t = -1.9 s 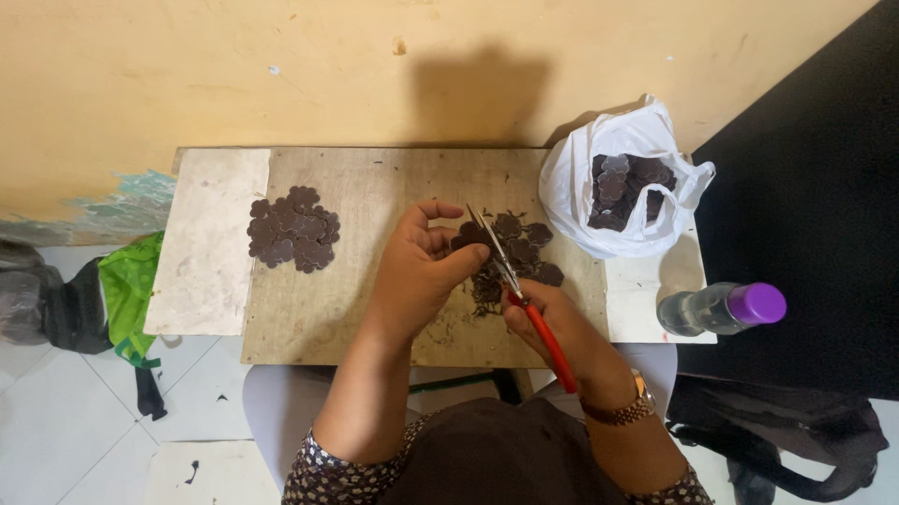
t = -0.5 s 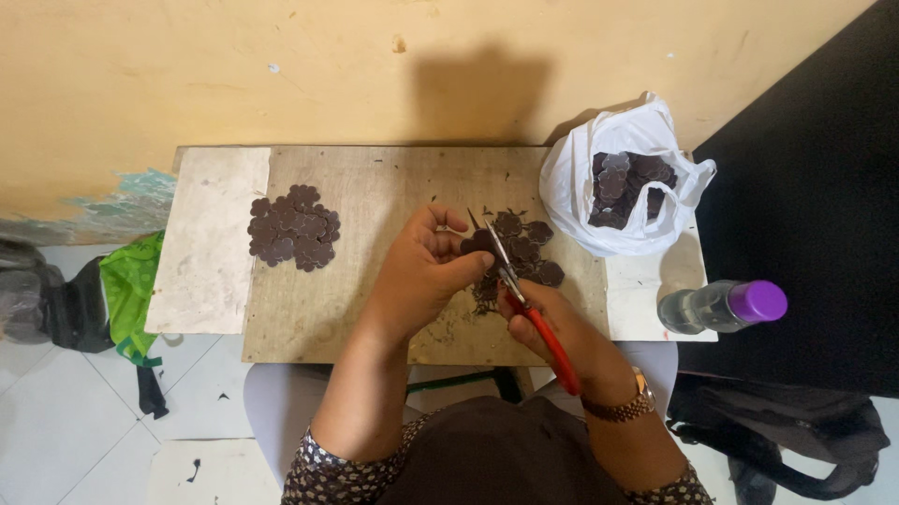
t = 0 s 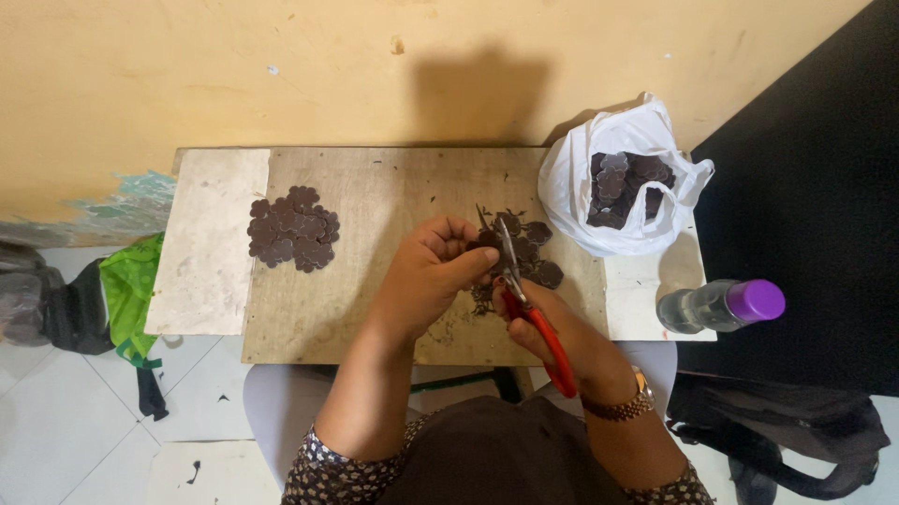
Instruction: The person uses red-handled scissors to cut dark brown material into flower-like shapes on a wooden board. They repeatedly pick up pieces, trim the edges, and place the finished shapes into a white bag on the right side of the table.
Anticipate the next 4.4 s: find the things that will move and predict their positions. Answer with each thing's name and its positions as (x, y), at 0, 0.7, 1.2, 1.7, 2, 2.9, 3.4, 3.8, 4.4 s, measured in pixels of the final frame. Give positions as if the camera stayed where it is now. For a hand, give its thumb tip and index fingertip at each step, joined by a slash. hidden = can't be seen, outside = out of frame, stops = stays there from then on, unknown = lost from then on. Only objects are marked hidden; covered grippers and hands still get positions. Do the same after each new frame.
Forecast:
dark brown flower cutout: (489, 245) (495, 250) (502, 254) (503, 253) (508, 257) (504, 258) (507, 250) (504, 247) (497, 246)
right hand: (515, 327)/(505, 318) (526, 321)/(505, 314) (527, 325)/(500, 312) (517, 318)/(504, 305) (525, 324)/(501, 313) (522, 319)/(514, 321) (512, 304)/(507, 306) stops

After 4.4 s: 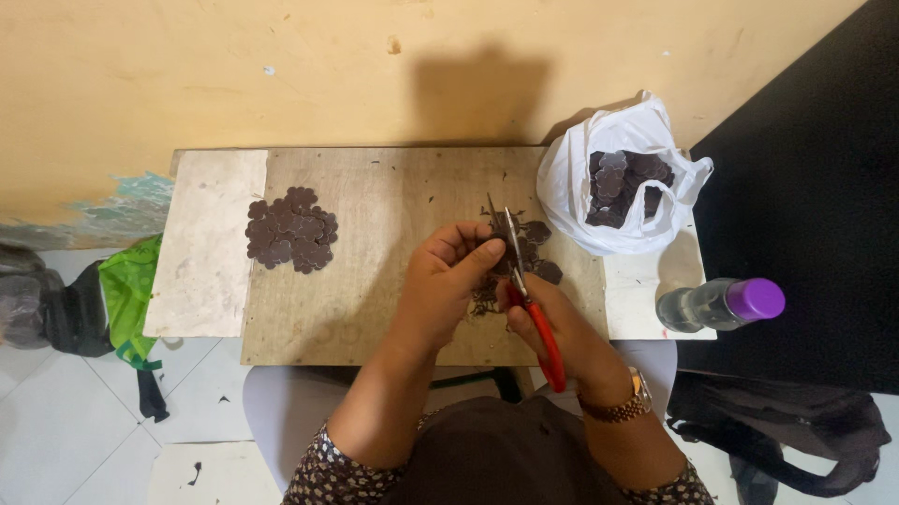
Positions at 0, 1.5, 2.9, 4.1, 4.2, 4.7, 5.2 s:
red-handled scissors: (524, 292) (524, 293) (524, 295) (523, 297) (523, 297) (523, 297) (543, 285)
dark brown flower cutout: (496, 245) (481, 245) (479, 247) (482, 242) (479, 242) (477, 236) (474, 229)
left hand: (494, 244)/(495, 238) (480, 243)/(485, 241) (483, 246)/(490, 249) (489, 243)/(485, 237) (487, 243)/(483, 233) (474, 242)/(468, 221) (459, 235)/(463, 213)
right hand: (508, 311)/(502, 308) (509, 308)/(515, 320) (507, 305)/(512, 320) (510, 303)/(510, 322) (508, 304)/(511, 323) (511, 304)/(515, 324) (534, 283)/(524, 306)

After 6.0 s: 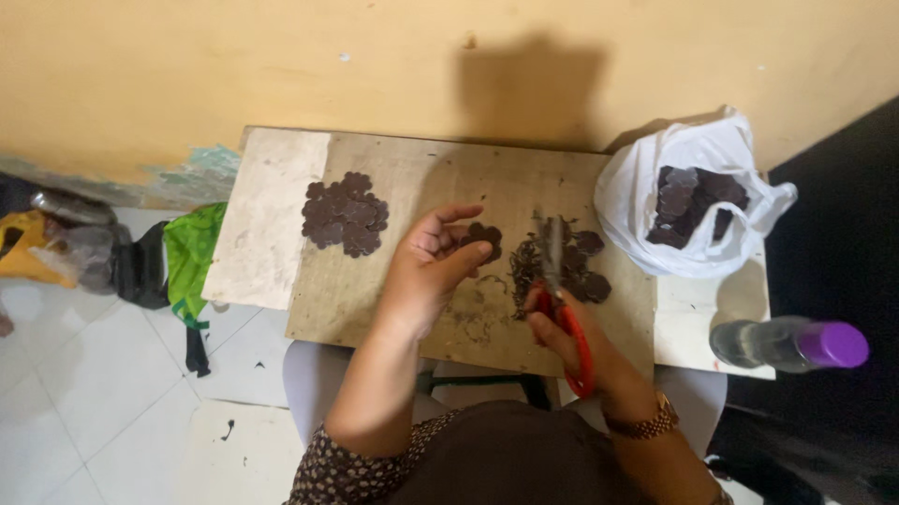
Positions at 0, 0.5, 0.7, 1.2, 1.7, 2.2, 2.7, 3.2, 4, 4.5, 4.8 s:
red-handled scissors: (558, 299) (553, 323) (552, 323) (555, 325) (557, 324) (566, 323) (567, 324) (572, 326) (570, 323) (580, 303) (574, 307)
dark brown flower cutout: (482, 243) (507, 267) (508, 268) (510, 270) (524, 273) (542, 284) (547, 287) (549, 286) (553, 278) (554, 274) (492, 257)
left hand: (484, 247)/(479, 209) (513, 272)/(492, 223) (514, 274)/(493, 229) (516, 277)/(493, 240) (526, 278)/(509, 251) (540, 285)/(538, 278) (546, 288)/(544, 283) (545, 285)/(544, 283) (550, 275)/(549, 271) (546, 266)/(544, 258) (488, 245)/(480, 230)
right hand: (531, 320)/(532, 319) (540, 351)/(534, 335) (541, 351)/(539, 343) (547, 349)/(547, 353) (550, 348)/(536, 335) (564, 355)/(535, 336) (559, 349)/(537, 332) (574, 361)/(541, 341) (554, 331)/(544, 333) (571, 304)/(548, 316) (552, 322)/(572, 318)

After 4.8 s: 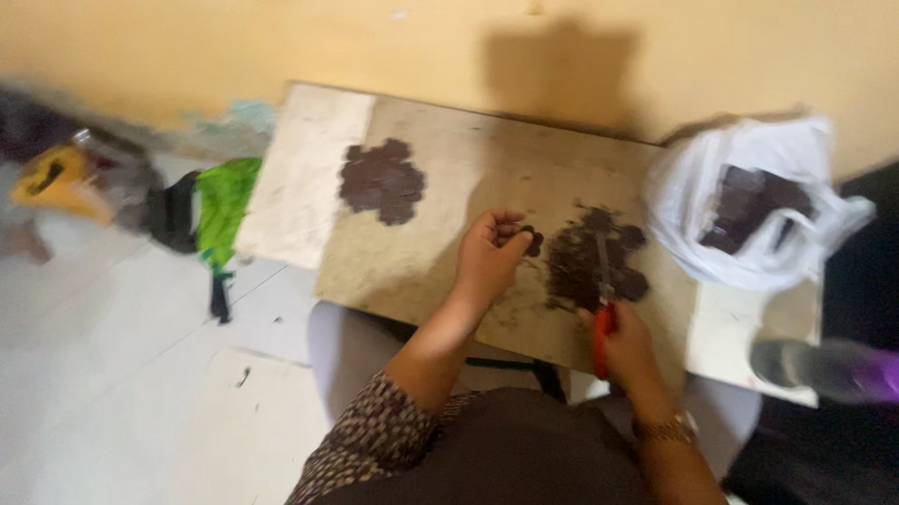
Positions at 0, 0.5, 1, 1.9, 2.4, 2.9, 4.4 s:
red-handled scissors: (605, 302) (622, 292) (627, 296) (623, 298) (624, 298) (627, 302) (638, 283)
left hand: (527, 228)/(520, 212) (501, 252)/(502, 207) unknown
right hand: (581, 314)/(601, 313) (601, 307)/(627, 301) (608, 305)/(641, 298) (602, 306)/(636, 299) (604, 307)/(636, 300) (604, 308)/(636, 302) (619, 295)/(650, 288)

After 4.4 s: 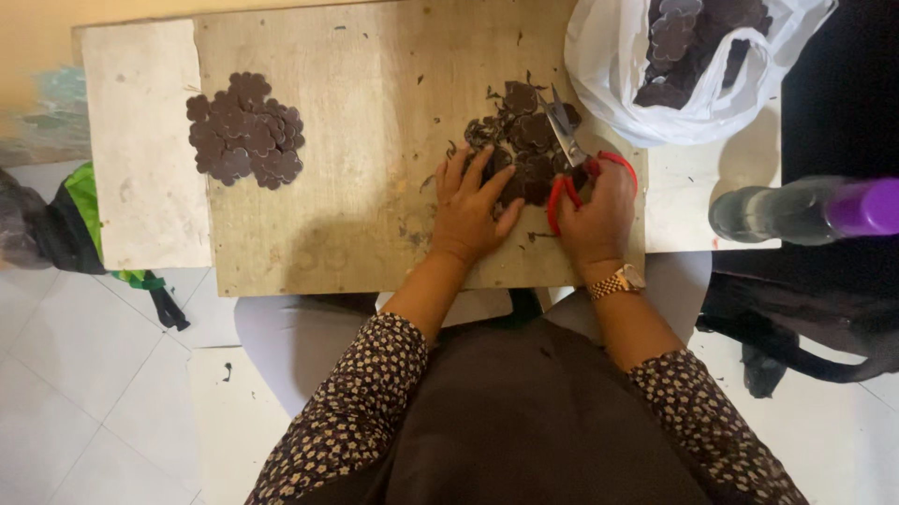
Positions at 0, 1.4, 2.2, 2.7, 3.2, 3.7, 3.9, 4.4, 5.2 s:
red-handled scissors: (577, 160) (496, 195) (595, 162) (622, 158) (663, 121) (729, 55) (781, 7) (708, 86) (680, 108)
dark brown flower cutout: hidden hidden hidden hidden (603, 133) (610, 83) (640, 53) (530, 91) (550, 117)
left hand: (520, 201)/(512, 166) (534, 189)/(527, 159) (527, 191)/(531, 167) (522, 145)/(517, 138) (524, 159)/(469, 114) (578, 133)/(576, 111) (615, 107)/(611, 61) (510, 119)/(512, 81) (532, 137)/(528, 110)
right hand: (560, 179)/(591, 161) (529, 188)/(517, 158) (579, 175)/(603, 152) (578, 151)/(595, 138) (600, 134)/(630, 129) (616, 93)/(662, 72) (636, 61)/(690, 42) (597, 116)/(631, 108) (584, 145)/(613, 131)

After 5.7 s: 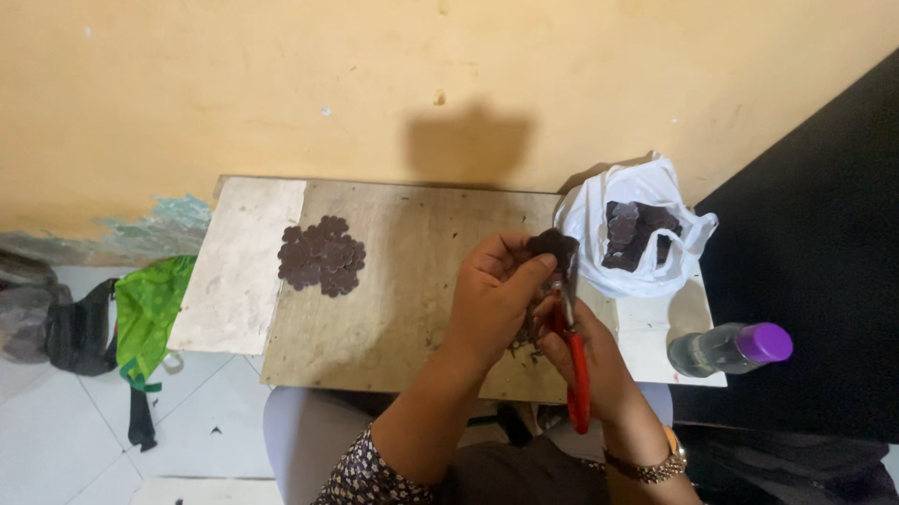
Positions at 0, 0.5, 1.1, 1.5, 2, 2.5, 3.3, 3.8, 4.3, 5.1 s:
red-handled scissors: (570, 330) (599, 297) (594, 317) (584, 311) (576, 314) (576, 316) (575, 319) (575, 324) (582, 327) (585, 327)
dark brown flower cutout: (553, 250) (580, 233) (583, 246) (571, 243) (565, 244) (564, 247) (558, 251) (560, 264) (562, 268) (566, 279)
left hand: (546, 261)/(542, 252) (573, 237)/(573, 232) (574, 260)/(579, 241) (561, 254)/(562, 242) (559, 255)/(557, 244) (557, 259)/(553, 248) (550, 261)/(549, 249) (555, 272)/(554, 263) (559, 274)/(557, 276) (568, 285)/(567, 285)
right hand: (545, 334)/(538, 313) (571, 312)/(558, 287) (575, 329)/(560, 298) (570, 319)/(548, 323) (568, 324)/(539, 307) (567, 324)/(541, 319) (563, 324)/(543, 325) (571, 339)/(539, 324) (574, 345)/(539, 326) (580, 339)/(547, 336)

